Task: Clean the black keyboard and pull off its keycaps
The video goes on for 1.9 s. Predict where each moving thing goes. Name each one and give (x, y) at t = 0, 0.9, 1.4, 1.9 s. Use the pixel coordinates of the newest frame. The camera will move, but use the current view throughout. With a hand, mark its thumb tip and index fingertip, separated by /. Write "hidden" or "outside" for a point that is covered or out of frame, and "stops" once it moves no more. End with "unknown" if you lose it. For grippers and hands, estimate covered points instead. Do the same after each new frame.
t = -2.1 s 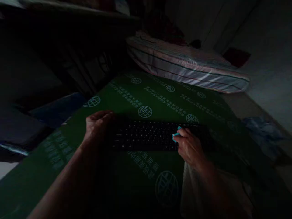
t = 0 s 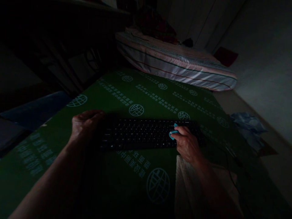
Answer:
small turquoise cleaning brush: (174, 131) (177, 131) (177, 131) (182, 128)
right hand: (178, 139)/(169, 138) (182, 138)/(172, 137) (181, 138)/(172, 137) (186, 134)/(176, 132)

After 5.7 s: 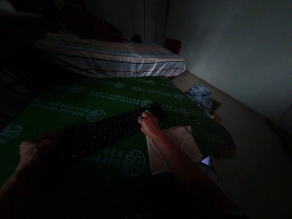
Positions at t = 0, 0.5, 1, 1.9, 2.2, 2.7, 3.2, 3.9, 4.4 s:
small turquoise cleaning brush: (142, 117) (142, 117) (141, 120) (143, 123) (141, 124) (138, 125) (139, 124) stops
right hand: (142, 124)/(141, 125) (143, 125)/(140, 126) (144, 126)/(139, 125) (146, 129)/(139, 130) (144, 130)/(138, 130) (139, 131)/(134, 132) (141, 131)/(136, 131) (143, 131)/(137, 131) (143, 131)/(138, 130)

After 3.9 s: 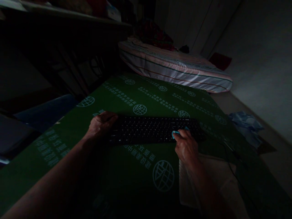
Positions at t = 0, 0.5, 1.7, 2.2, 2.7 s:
small turquoise cleaning brush: (178, 132) (178, 132) (171, 133) stops
right hand: (179, 140)/(172, 136) (179, 140)/(173, 136) (173, 141)/(165, 137) stops

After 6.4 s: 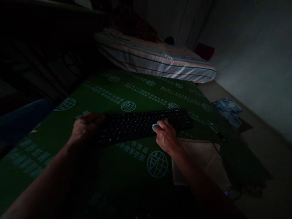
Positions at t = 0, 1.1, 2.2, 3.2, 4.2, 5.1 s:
small turquoise cleaning brush: (158, 125) (154, 127) (153, 128) (149, 129) (147, 130) (145, 129)
right hand: (157, 131)/(154, 132) (155, 134)/(148, 133) (154, 133)/(149, 133) (150, 135)/(144, 134) (148, 135)/(141, 134) (146, 136)/(140, 135)

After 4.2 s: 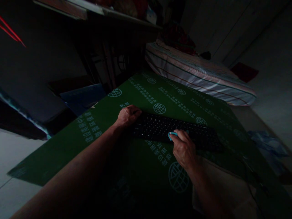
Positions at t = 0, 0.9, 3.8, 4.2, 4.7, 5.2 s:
small turquoise cleaning brush: (176, 134) (174, 133) (169, 130) (168, 131) (166, 132) (165, 131)
right hand: (176, 139)/(169, 136) (174, 139)/(167, 136) (167, 136)/(163, 137) (165, 137)/(161, 137) stops

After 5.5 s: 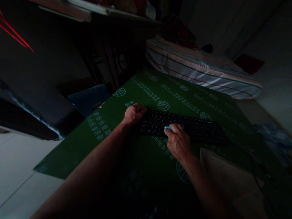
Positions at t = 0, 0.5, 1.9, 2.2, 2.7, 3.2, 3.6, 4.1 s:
small turquoise cleaning brush: (171, 128) (167, 127) (162, 127) (161, 127) (162, 127) (157, 126) (155, 126) (145, 125)
right hand: (171, 134)/(165, 134) (166, 134)/(161, 132) (163, 133)/(157, 132) (161, 133)/(156, 133) (161, 133)/(156, 132) (157, 132)/(152, 132) (155, 133)/(151, 134) (144, 131)/(141, 134)

